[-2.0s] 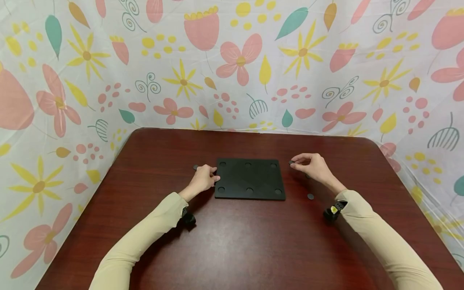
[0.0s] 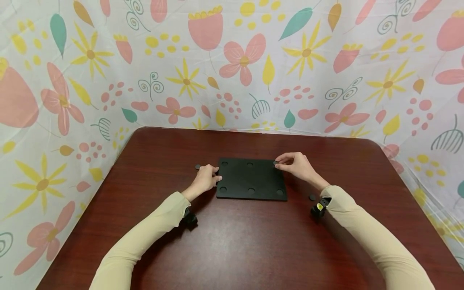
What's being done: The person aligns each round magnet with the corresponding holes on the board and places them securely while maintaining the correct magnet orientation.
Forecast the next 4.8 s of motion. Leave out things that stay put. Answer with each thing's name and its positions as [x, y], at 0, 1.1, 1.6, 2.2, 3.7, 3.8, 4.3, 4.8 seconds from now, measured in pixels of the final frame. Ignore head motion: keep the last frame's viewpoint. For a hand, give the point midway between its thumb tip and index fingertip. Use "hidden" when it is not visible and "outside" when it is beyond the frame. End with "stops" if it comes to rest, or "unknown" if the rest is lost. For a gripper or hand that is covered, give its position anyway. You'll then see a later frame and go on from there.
round dark gray magnet: [276, 163] [266, 163] [261, 163] [255, 162] [242, 159] [241, 160] [239, 160] [236, 160]
right hand: [283, 164] [273, 164] [269, 164] [263, 163] [249, 161] [247, 161] [245, 161] [243, 161]

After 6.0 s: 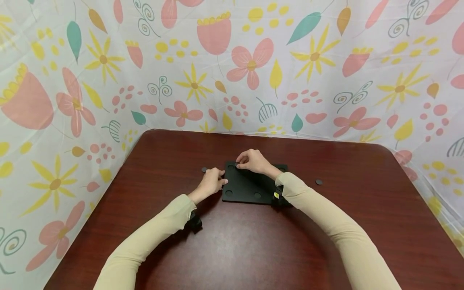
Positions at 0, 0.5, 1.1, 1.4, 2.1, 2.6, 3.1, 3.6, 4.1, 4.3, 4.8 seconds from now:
right hand: [244, 165] [239, 166] [237, 167] [239, 165] [248, 160] [260, 155] [270, 159] [279, 161] [290, 165] [295, 165] [309, 166]

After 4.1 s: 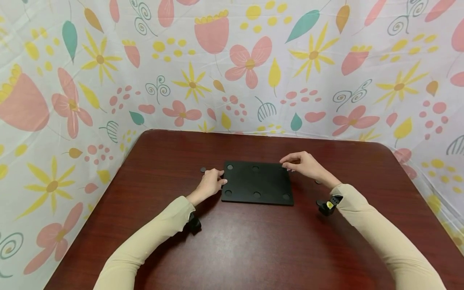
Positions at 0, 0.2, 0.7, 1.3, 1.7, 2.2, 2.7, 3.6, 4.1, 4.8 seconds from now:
round dark gray magnet: [318, 181] [318, 181] [318, 181] [318, 181] [318, 181] [318, 181] [318, 181] [319, 181] [318, 173] [310, 166]
right hand: [289, 164] [294, 164] [309, 165] [315, 168] [319, 169] [324, 175] [326, 181] [326, 181] [325, 174] [317, 167]

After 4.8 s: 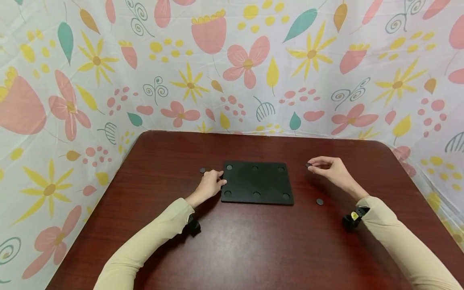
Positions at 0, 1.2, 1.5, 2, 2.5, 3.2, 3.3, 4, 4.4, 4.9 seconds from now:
round dark gray magnet: [309, 165] [293, 166] [291, 163] [285, 162] [281, 162] [276, 163] [275, 163] [270, 164] [266, 164] [264, 166]
right hand: [317, 166] [301, 166] [299, 164] [292, 163] [289, 163] [284, 164] [283, 164] [277, 165] [273, 166] [271, 166]

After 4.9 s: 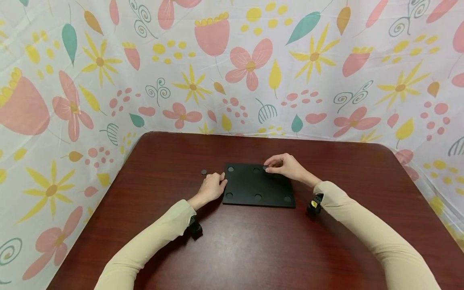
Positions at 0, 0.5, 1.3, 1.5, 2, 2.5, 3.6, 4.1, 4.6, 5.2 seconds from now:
round dark gray magnet: [265, 168] [264, 167] [261, 168] [261, 169] [259, 168] stops
right hand: [273, 168] [272, 168] [268, 169] [268, 169] [266, 169] [265, 169] [264, 170] [268, 165] [276, 164] [282, 164]

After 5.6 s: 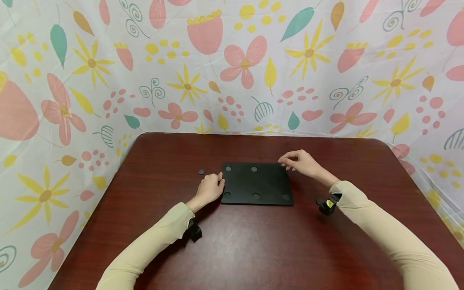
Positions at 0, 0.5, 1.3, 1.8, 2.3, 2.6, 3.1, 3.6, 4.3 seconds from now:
right hand: [288, 161] [291, 164] [302, 168] [305, 171] [309, 174] [312, 178] [312, 180] [318, 184] [319, 191]

